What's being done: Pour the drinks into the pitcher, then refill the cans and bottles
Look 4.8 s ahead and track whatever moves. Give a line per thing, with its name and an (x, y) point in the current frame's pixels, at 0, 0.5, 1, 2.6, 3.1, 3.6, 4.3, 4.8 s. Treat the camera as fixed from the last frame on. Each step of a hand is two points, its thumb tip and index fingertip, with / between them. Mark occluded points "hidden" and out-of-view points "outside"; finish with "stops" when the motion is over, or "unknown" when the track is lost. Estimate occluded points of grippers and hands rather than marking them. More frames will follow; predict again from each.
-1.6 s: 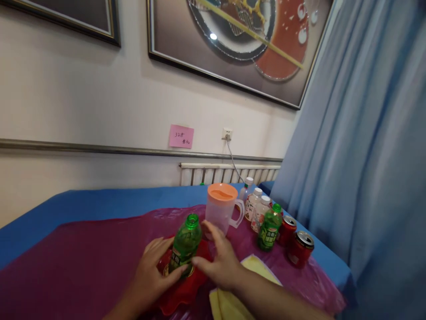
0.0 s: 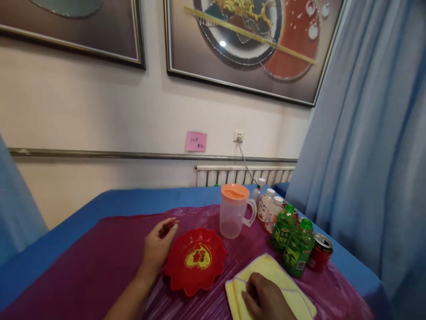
clear plastic pitcher: (233, 213) (233, 213) (233, 213) (233, 213) (233, 213) (233, 213) (240, 211) (247, 219)
orange pitcher lid: (235, 192) (235, 192) (235, 192) (235, 192) (235, 192) (235, 192) (243, 187) (248, 197)
left hand: (177, 225)/(175, 220) (144, 226)/(144, 225) (153, 203)/(120, 182) (159, 206)/(152, 192) (145, 239)/(140, 229) (141, 227)/(135, 218) (237, 191)/(241, 187) (245, 201)/(246, 200)
right hand: (249, 296)/(249, 296) (250, 297)/(247, 294) (224, 208)/(244, 182) (187, 261)/(178, 243) unknown

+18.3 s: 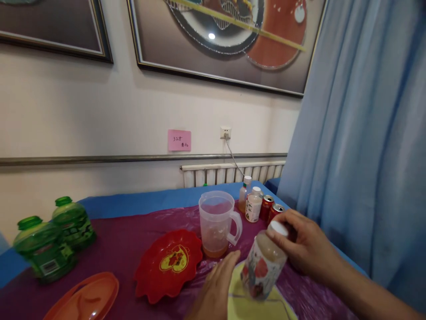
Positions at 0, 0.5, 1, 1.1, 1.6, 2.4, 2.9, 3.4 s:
clear bottle with pink fruit label: (264, 263) (226, 270) (189, 277) (183, 249) (192, 193) (211, 184) (211, 188) (211, 193)
white bottle cap: (278, 231) (263, 242) (247, 254) (245, 258) (244, 276) (243, 280) stops
right hand: (267, 229)/(270, 231) (253, 300)/(233, 263) (243, 271)/(233, 249) (242, 270)/(234, 252) (242, 284)/(234, 270) (240, 295)/(232, 274) (241, 293)/(233, 270) (240, 295)/(235, 271)

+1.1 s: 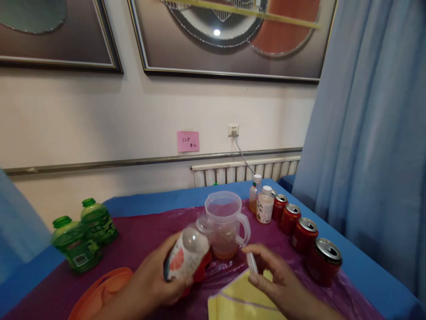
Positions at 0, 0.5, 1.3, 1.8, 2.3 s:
clear bottle with pink fruit label: (188, 252) (197, 194) (217, 184) (218, 188) (217, 194)
white bottle cap: (252, 264) (254, 281) (253, 285) stops
left hand: (190, 275)/(193, 234) (189, 202)/(197, 190) (224, 193)/(226, 194) (223, 197)/(225, 197) (217, 195)/(221, 189)
right hand: (249, 278)/(241, 257) (251, 290)/(243, 273) (249, 301)/(242, 277) (250, 299)/(242, 273) (249, 300)/(244, 274)

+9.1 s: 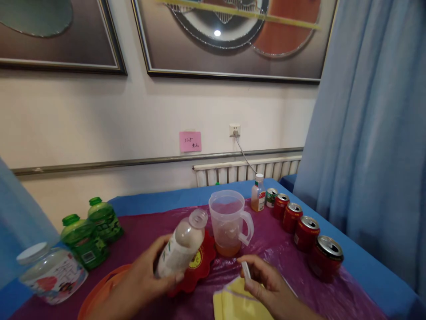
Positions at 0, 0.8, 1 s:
clear bottle with white leaf-print label: (181, 248) (196, 193) hidden
left hand: (184, 270)/(183, 239) (178, 198)/(190, 189) unknown
right hand: (245, 283)/(236, 265) (253, 281)/(243, 270) (253, 282)/(242, 271)

